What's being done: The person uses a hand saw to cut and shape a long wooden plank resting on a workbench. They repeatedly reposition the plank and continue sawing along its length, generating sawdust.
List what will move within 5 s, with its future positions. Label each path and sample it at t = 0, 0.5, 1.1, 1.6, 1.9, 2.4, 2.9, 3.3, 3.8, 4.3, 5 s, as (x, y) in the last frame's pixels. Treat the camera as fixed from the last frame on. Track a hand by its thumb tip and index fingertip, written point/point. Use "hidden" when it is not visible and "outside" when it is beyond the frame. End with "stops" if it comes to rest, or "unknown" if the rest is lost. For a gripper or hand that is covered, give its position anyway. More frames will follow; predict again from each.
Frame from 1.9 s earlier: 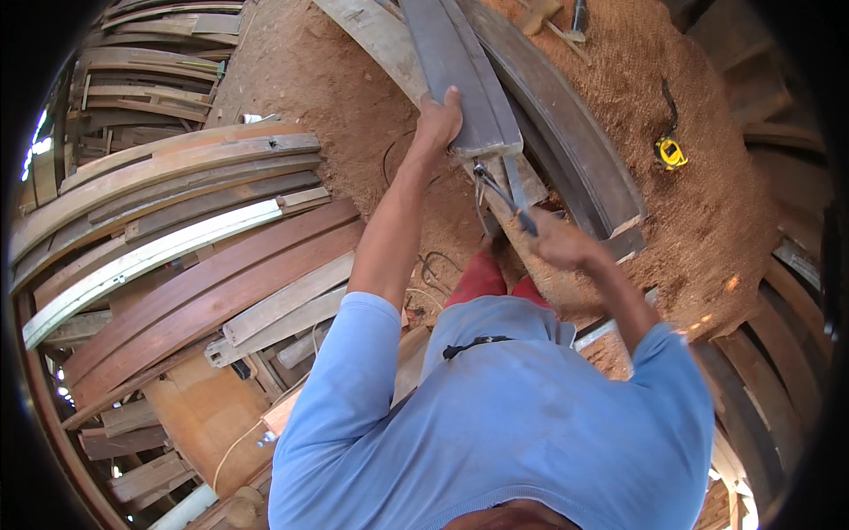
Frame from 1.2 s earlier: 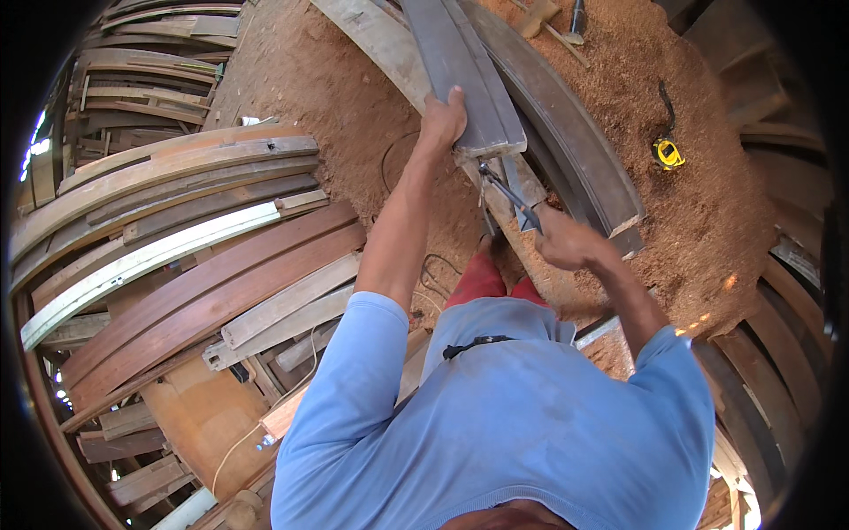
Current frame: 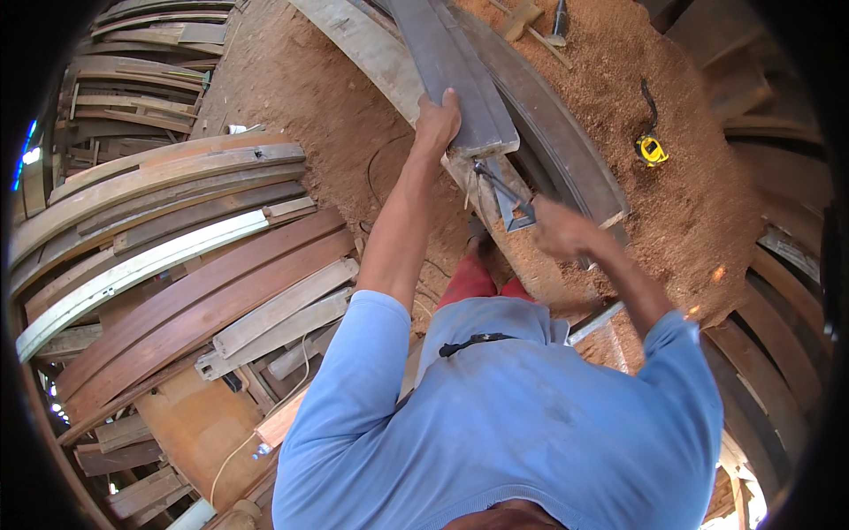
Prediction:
dark grey wooden plank: (448, 64) (445, 66) (450, 63) (451, 60) (452, 58) (451, 52) (448, 55) (450, 49) (451, 56) (447, 49) (445, 38)
long black-handled pincers: (505, 189) (496, 202) (510, 185) (508, 193) (513, 185) (512, 191) (523, 204) (586, 148) (603, 151) hidden hidden
left hand: (452, 91)/(430, 96) (450, 92)/(428, 96) (454, 89)/(432, 94) (457, 89)/(434, 94) (457, 87)/(434, 92) (456, 84)/(434, 88) (456, 87)/(431, 94) (456, 83)/(433, 89) (459, 88)/(433, 92) (460, 87)/(433, 93) (494, 95)/(481, 70)
right hand: (538, 236)/(539, 222) (518, 247)/(519, 236) (541, 234)/(542, 223) (533, 243)/(541, 225) (541, 233)/(549, 219) (535, 239)/(534, 230) (546, 242)/(542, 229) (572, 184)/(586, 174) (484, 203)/(485, 221) (488, 209)/(488, 219) (513, 220)/(516, 207)

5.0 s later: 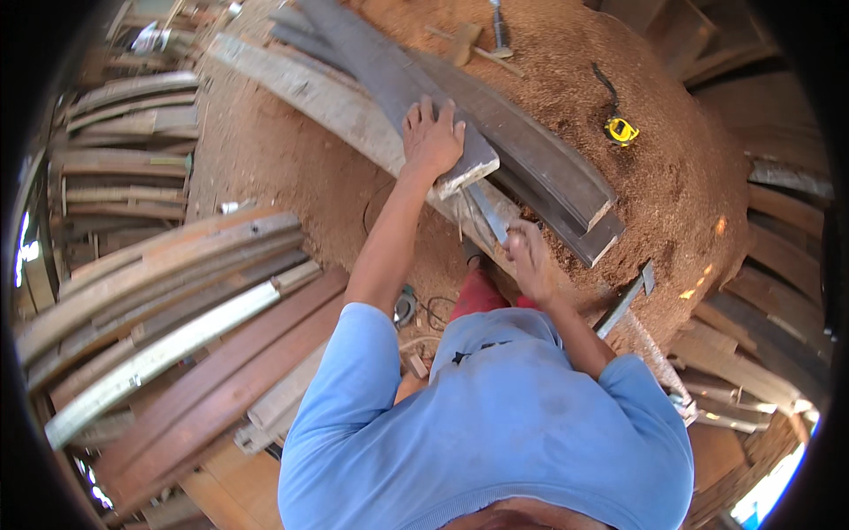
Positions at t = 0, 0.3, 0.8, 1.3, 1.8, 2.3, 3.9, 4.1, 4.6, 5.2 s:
dark grey wooden plank: (399, 82) (410, 97) (423, 99) (422, 96) (425, 96) (420, 95) (414, 92) (409, 93) stops
broad-headed hammer with dark handle: (625, 303) (625, 303) (625, 303) (625, 303) (625, 303) (625, 303) (669, 274) (549, 279) (564, 270) (558, 331)
thin metal rod: hidden (473, 213) (476, 208) (475, 189) (492, 206) (486, 204) hidden hidden hidden hidden
left hand: (459, 125)/(440, 104) (493, 151)/(492, 146) (493, 154)/(490, 149) (495, 152)/(494, 149) (442, 126)/(428, 107) (445, 153)/(454, 152) (442, 138)/(444, 136) (446, 137)/(446, 139) (446, 136)/(445, 138) (464, 192)/(475, 188)
right hand: (507, 241)/(507, 228) (467, 240)/(491, 216) (512, 246)/(527, 210) (538, 217)/(539, 180) (533, 206)/(524, 185) (493, 221)/(503, 214) (665, 243)/(667, 239) (549, 270)/(557, 260) (557, 262)/(570, 250) (544, 328)/(548, 326)

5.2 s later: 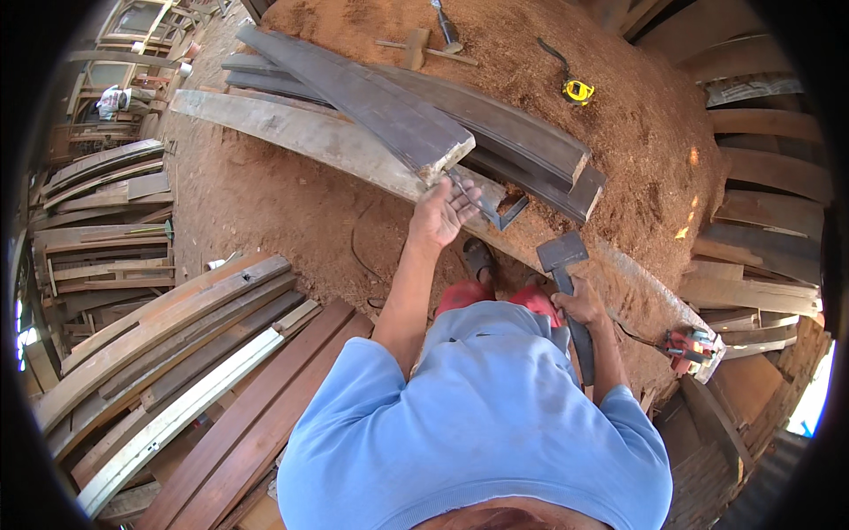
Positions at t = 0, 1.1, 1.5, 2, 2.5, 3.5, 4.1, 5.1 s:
long black-handled pincers: hidden hidden (573, 145) (564, 130) (561, 169) (503, 193) (491, 189) (514, 193)
broad-headed hammer with dark handle: (570, 294) (605, 265) stops
left hand: (447, 178)/(456, 174) (406, 137)/(380, 153) (403, 137)/(388, 150) (397, 190)/(413, 187) (518, 229)/(490, 207) (513, 203)/(521, 204) (508, 203)/(513, 199) (502, 206)/(504, 193)
right hand: (556, 295)/(559, 293) (610, 223)/(613, 222) (577, 150)/(572, 146) (585, 137)/(586, 136) (609, 196)/(607, 198) (546, 210)/(540, 213) (536, 210)/(512, 198) (514, 212)/(517, 211)

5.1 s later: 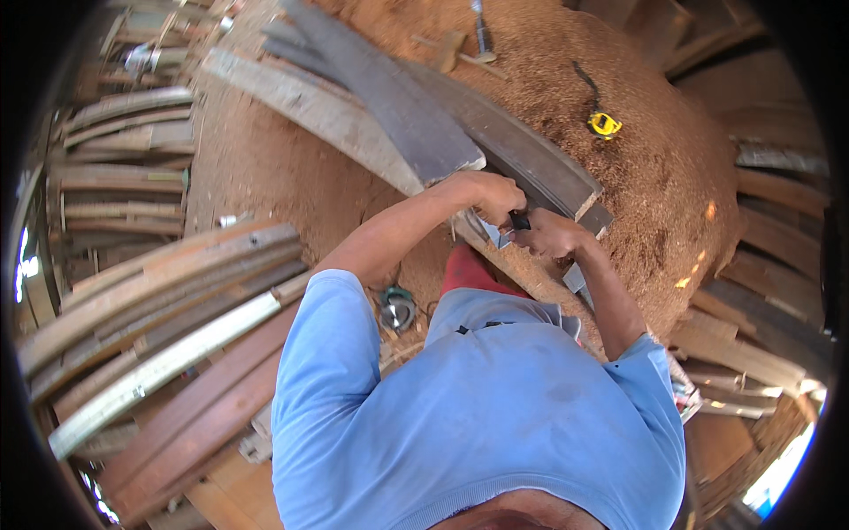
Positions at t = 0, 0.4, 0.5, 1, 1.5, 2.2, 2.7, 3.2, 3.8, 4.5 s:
dark grey wooden plank: (391, 98) (391, 98) (391, 98) (391, 98) (391, 98) (391, 98) (391, 98) (391, 98) (368, 98) (362, 90)
long black-handled pincers: (517, 219) (512, 223) (501, 218) (494, 234) (496, 262) (468, 218) (479, 225) (476, 226) (482, 213) (447, 213)
left hand: (504, 229)/(509, 216) (515, 227)/(521, 228) (518, 223)/(520, 226) (550, 208)/(552, 212) (539, 259)/(537, 258) (501, 246)/(518, 256) (505, 238)/(507, 240) (490, 232)/(504, 225) (417, 169)/(469, 162) (401, 170)/(459, 164)
right hand: (513, 238)/(518, 236) (550, 245)/(537, 240) (548, 254)/(539, 247) (514, 290)/(503, 288) (493, 324)/(490, 325) (501, 295)/(497, 270) (512, 266)/(552, 258) (521, 276)/(541, 249) (553, 251)/(554, 231) (478, 259)/(518, 226)

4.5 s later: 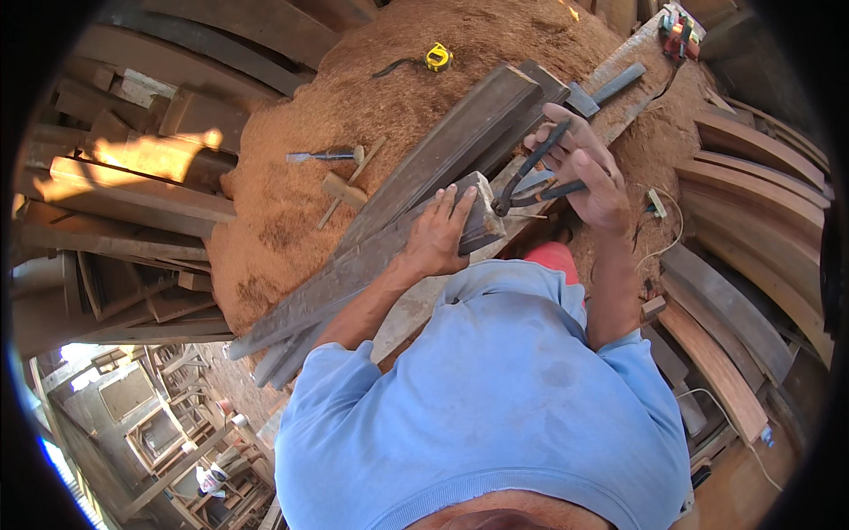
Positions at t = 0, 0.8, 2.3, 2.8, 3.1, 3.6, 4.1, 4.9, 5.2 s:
dark grey wooden plank: (367, 265) (348, 263) (341, 252) (335, 245) (335, 247) (348, 264) (380, 265) (437, 253) (437, 253)
long black-handled pincers: (532, 179) (509, 146) (500, 116) (484, 113) (492, 118) (519, 138) (547, 186) (524, 187) (525, 180)
left hand: (463, 256)/(470, 189) (450, 241)/(464, 173) (449, 204)/(438, 170) (444, 197)/(437, 161) (445, 200)/(436, 166) (458, 228)/(453, 190) (473, 246)/(473, 198) (513, 188)/(514, 173) (511, 188)/(515, 175)
right hand: (583, 146)/(549, 111) (514, 62)/(513, 74) (509, 38)/(504, 49) (522, 80)/(480, 50) (539, 68)/(509, 50) (587, 82)/(556, 65) (626, 154)/(593, 128) (566, 192)/(557, 134) (565, 135)/(556, 103)

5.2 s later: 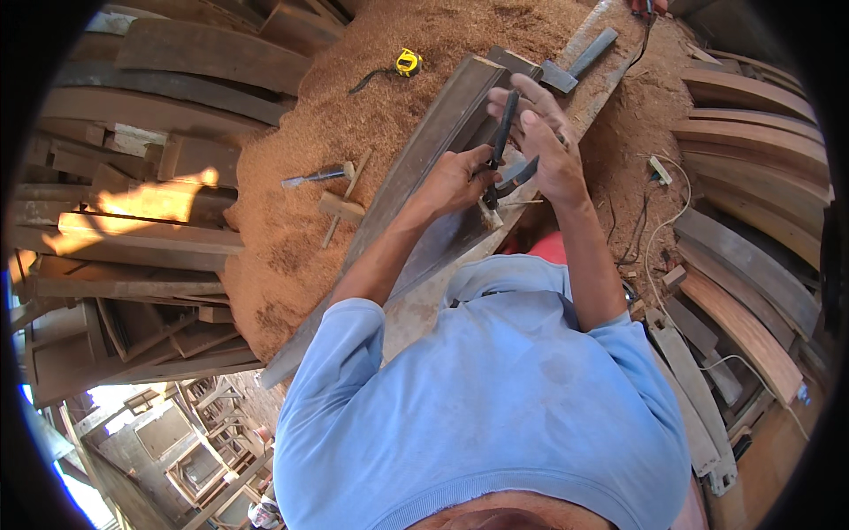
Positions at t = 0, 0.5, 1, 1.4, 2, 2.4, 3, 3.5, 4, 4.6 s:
dark grey wooden plank: (424, 252) (424, 252) (376, 273) (375, 271) (373, 274) (376, 277) (379, 279) (396, 270) stops
long black-handled pincers: (505, 166) (508, 156) (503, 155) (504, 156) (504, 155) (513, 172) (513, 154) (517, 165) (536, 188) (553, 112)
left hand: (497, 177)/(498, 163) (511, 173)/(512, 168) (478, 246)/(457, 192) (470, 246)/(462, 195) (471, 245)/(464, 196) (471, 247)/(463, 197) (482, 249)/(461, 196) (533, 209)/(535, 198) (540, 187)/(544, 186) (558, 111)/(560, 111)
right hand: (531, 111)/(519, 81) (528, 96)/(508, 84) (505, 87)/(497, 85) (499, 84)/(495, 84) (515, 101)/(505, 86) (543, 138)/(537, 114) (519, 85)/(510, 85) (517, 105)/(513, 120) (587, 167)/(545, 174) (590, 88)/(586, 91)

